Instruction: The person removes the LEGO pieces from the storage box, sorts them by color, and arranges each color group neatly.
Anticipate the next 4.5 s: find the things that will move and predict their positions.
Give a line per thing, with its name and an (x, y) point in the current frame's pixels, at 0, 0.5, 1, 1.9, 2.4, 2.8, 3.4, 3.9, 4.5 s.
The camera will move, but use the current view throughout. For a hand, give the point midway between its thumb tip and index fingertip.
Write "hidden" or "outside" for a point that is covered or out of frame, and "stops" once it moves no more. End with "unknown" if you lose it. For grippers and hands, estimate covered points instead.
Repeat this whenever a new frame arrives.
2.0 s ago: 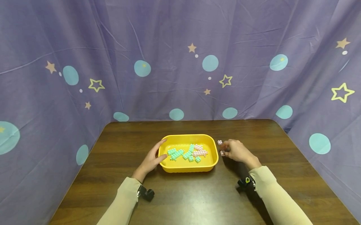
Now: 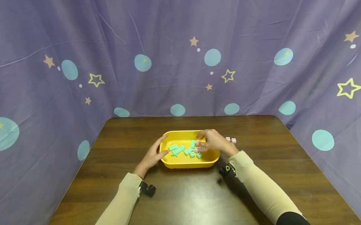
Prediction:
long pink brick with pegs: (200, 149) (198, 150) (198, 150) (198, 150) (199, 148) (200, 147) (205, 141) (217, 139) (226, 139)
right hand: (193, 141) (193, 148) (192, 151) (192, 150) (192, 148) (195, 144) (201, 140) (211, 138) (220, 139)

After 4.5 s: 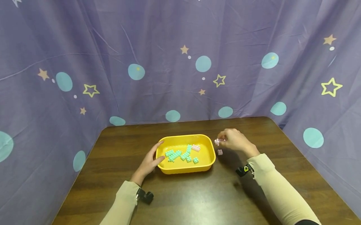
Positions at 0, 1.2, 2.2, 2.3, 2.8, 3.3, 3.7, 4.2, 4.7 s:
long pink brick with pegs: (219, 141) (227, 150) stops
right hand: (214, 142) (223, 149) (223, 151) (223, 150) (214, 140) (197, 139) (189, 143) (190, 147) (190, 147)

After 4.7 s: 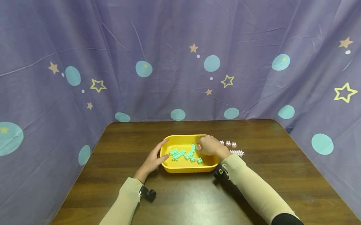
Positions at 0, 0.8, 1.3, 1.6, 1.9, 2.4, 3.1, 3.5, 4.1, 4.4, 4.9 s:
rectangular pink brick: (199, 148) (198, 148) (199, 148) (201, 146) (205, 142) (216, 139) (234, 140) (243, 144) (248, 150) stops
right hand: (195, 147) (195, 148) (195, 148) (198, 147) (200, 143) (211, 140) (230, 141) (238, 144) (242, 150) (243, 152) (244, 153)

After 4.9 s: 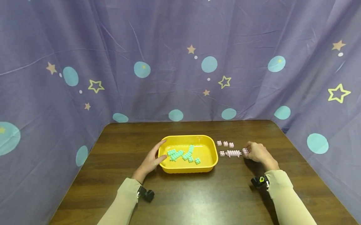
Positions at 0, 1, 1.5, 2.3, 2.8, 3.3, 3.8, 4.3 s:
right hand: (241, 153) (230, 138) (190, 138) (173, 151) (174, 155) (175, 155) (174, 153) (179, 149)

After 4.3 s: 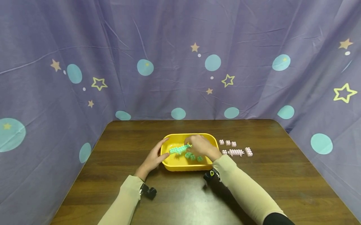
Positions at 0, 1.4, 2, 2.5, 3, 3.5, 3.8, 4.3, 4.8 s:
long green brick with pegs: (182, 149) (209, 139) (226, 150) (230, 158) (230, 161) stops
right hand: (181, 148) (208, 140) (225, 150) (229, 158) (229, 161) (229, 162) (229, 159) (217, 146) (199, 147)

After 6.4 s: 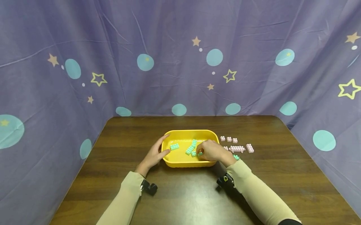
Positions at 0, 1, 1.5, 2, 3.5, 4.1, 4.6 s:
small square green brick: (200, 154) (206, 144) (220, 138) (237, 147) (244, 158) (244, 159) hidden
right hand: (194, 155) (199, 143) (213, 138) (230, 146) (237, 158) (219, 142) (196, 143)

